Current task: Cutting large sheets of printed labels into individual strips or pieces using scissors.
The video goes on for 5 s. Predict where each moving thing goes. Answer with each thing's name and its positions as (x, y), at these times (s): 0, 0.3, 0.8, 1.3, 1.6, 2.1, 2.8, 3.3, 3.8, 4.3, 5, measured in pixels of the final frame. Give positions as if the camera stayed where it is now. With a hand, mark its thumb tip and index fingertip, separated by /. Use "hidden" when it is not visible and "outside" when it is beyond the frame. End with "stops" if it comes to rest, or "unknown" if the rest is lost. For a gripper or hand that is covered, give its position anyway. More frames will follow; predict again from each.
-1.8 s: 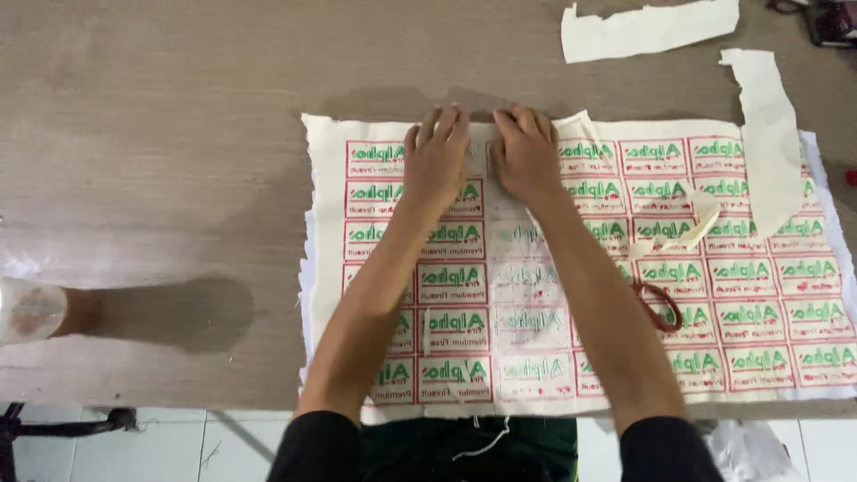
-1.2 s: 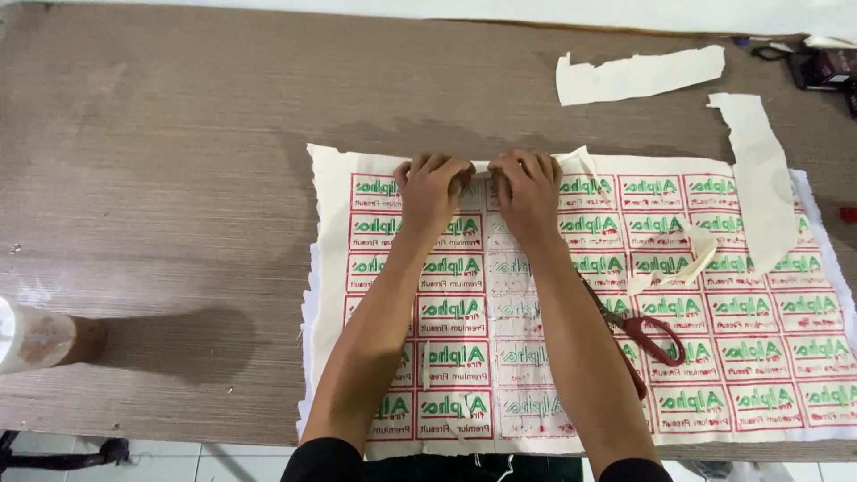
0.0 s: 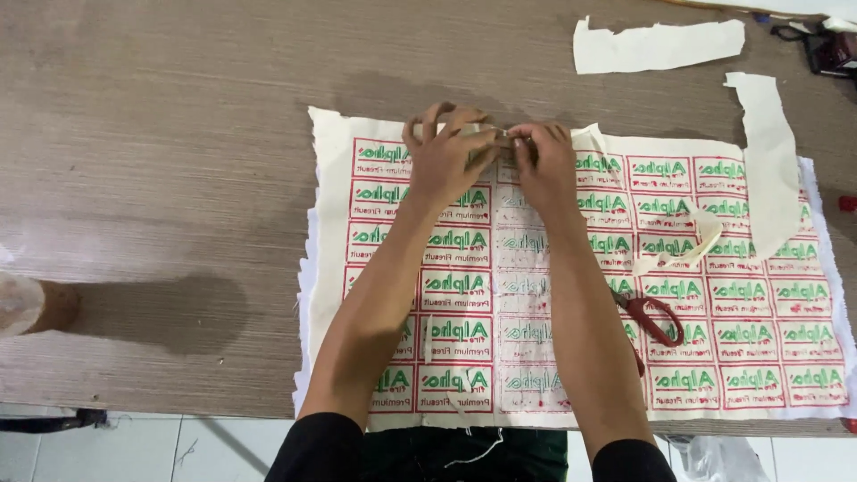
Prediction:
left hand: (485, 150)/(492, 135) (494, 149)/(495, 137) (499, 149)/(493, 139) (476, 141)/(487, 108) (480, 143)/(478, 107) (496, 143)/(489, 114) (494, 152)/(487, 116) (494, 153)/(485, 117) (504, 156)/(484, 112) (501, 149)/(480, 110) (499, 151)/(487, 123)
right hand: (518, 142)/(510, 132) (515, 140)/(508, 135) (516, 130)/(514, 119) (492, 150)/(501, 151) (497, 167)/(499, 168) (505, 214)/(505, 201) (496, 224)/(504, 228) (493, 175)/(499, 173) (491, 268)/(509, 268) (493, 183)/(503, 180) (493, 320)/(496, 328)

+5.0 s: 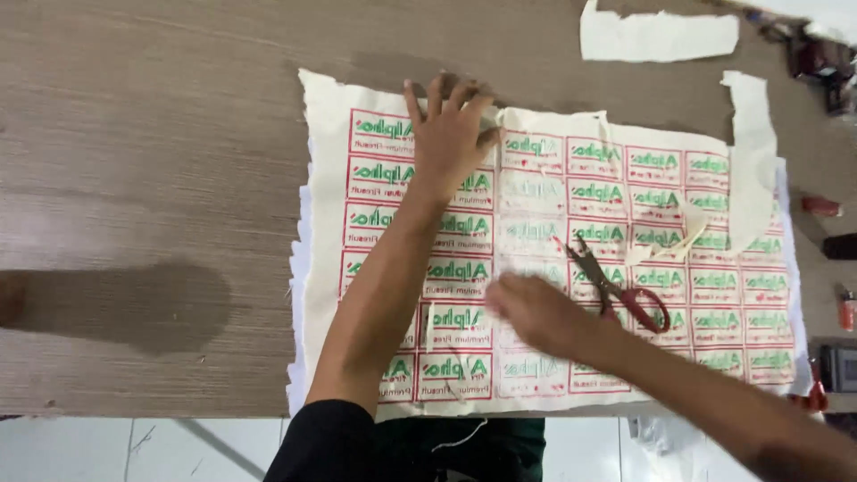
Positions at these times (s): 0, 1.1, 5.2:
left hand: (506, 134)/(495, 102) (515, 165)/(498, 108) (539, 251)/(537, 231)
right hand: (493, 308)/(495, 316) (499, 366)/(516, 365) (506, 402)/(508, 393)

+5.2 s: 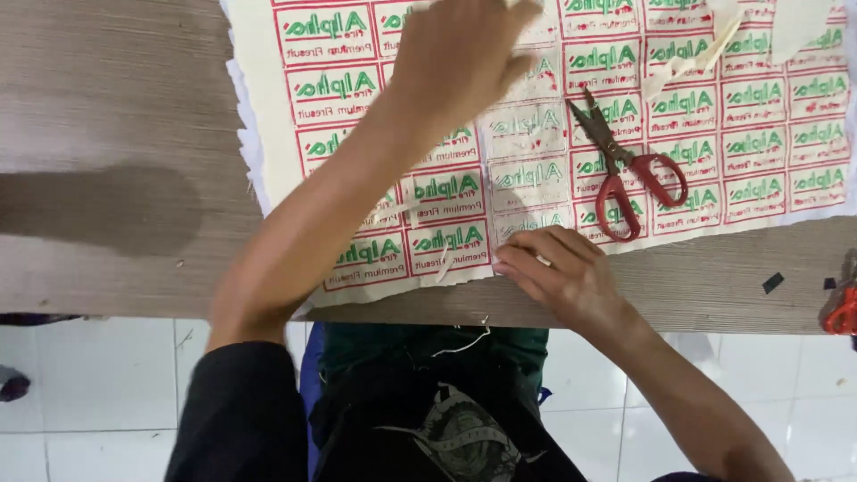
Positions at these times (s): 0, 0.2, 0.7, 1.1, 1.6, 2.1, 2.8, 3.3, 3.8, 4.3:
sheet of printed labels: (562, 87) (571, 93) (569, 93) (564, 91) (564, 85) (564, 89) (559, 86) (567, 105) (569, 119) (568, 121)
large red-handled scissors: (619, 161) (619, 161) (619, 161) (619, 161) (619, 161) (619, 161) (617, 166) (621, 189) (608, 252) (549, 241)
left hand: (517, 89)/(511, 63) (468, 218)/(466, 199) (469, 288)/(469, 269) (478, 245)/(450, 155) (498, 263)/(448, 152) (499, 264)/(445, 151) (481, 184)/(479, 173) (468, 184)/(479, 174) stops
right hand: (498, 264)/(498, 256) (506, 267)/(498, 259) (516, 211)/(527, 208) (488, 191)/(500, 193) (536, 130)/(555, 136) (484, 199)/(492, 182) (609, 214)/(634, 190) (612, 228)/(646, 209) (596, 288)/(620, 244) (541, 272)/(572, 240)

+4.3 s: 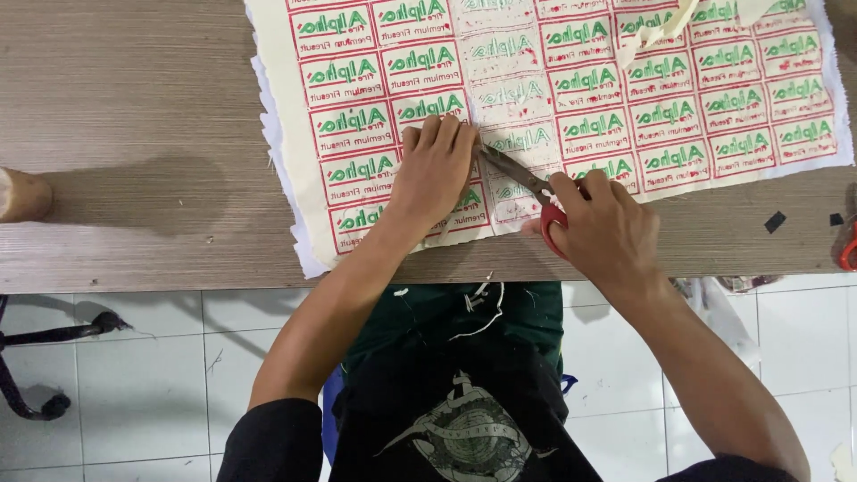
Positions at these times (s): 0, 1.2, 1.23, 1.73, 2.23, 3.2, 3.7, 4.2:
sheet of printed labels: (546, 80) (553, 81) (552, 82) (543, 77) (547, 68) (572, 64) (558, 60) (562, 55)
large red-handled scissors: (538, 189) (541, 192) (541, 192) (557, 185) (628, 165) outside outside outside
small orange-handled scissors: (850, 249) (850, 249) (850, 249) (850, 249) (850, 249) (850, 249) outside outside
left hand: (460, 153)/(470, 140) (464, 148)/(471, 143) (463, 149)/(470, 143) (475, 146)/(471, 147) (488, 149)/(475, 149) (510, 227)/(471, 120) (452, 267)/(449, 234) (487, 276)/(482, 204)
right hand: (535, 220)/(560, 186) (525, 214)/(559, 200) (524, 213)/(558, 200) (522, 209)/(560, 193) (594, 213)/(614, 156) outside unknown

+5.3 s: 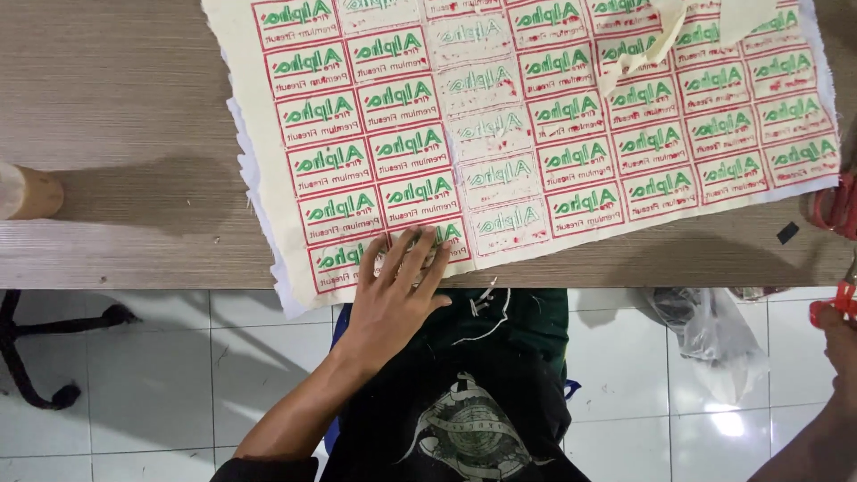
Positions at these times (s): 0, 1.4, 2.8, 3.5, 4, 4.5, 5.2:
small orange-handled scissors: (844, 295) (471, 286) (467, 283) (465, 275) (459, 284) (457, 235) (516, 336)
left hand: (446, 297)/(448, 245) (438, 258)/(443, 239) (433, 261)/(447, 244) (432, 266)/(445, 249) (428, 272)/(446, 252) (426, 271)/(438, 262) (437, 269)/(444, 235)
right hand: (829, 314)/(817, 311) (467, 315)/(454, 313) (445, 311)/(467, 312) (441, 303)/(469, 309) (445, 302)/(454, 303) (425, 265)/(434, 232) (503, 381)/(481, 313)

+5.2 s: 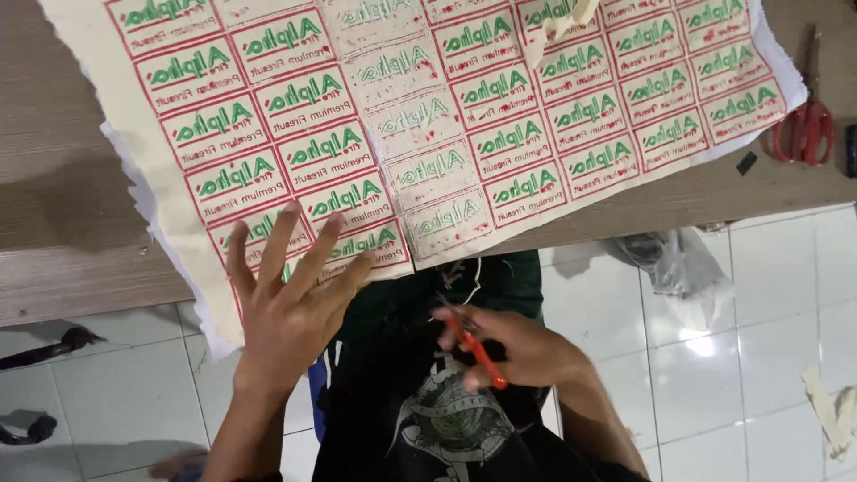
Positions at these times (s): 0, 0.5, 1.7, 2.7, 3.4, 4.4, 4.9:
sheet of printed labels: (449, 91) (478, 138) (458, 134) (464, 97) (447, 94) (427, 90) (448, 101)
small orange-handled scissors: (467, 340) (633, 163) (578, 147) (631, 166) (527, 216) (447, 281) (680, 87)
left hand: (379, 275)/(375, 242) (381, 270)/(357, 206) (353, 274)/(352, 245) (379, 250)/(350, 189) (416, 308)/(379, 211) (372, 288)/(361, 260) (374, 288)/(373, 265)
right hand: (465, 382)/(437, 310) (616, 186)/(636, 141) (598, 176)/(596, 155) (591, 186)/(610, 146) (504, 243)/(508, 211) (427, 308)/(455, 267) (691, 89)/(694, 99)

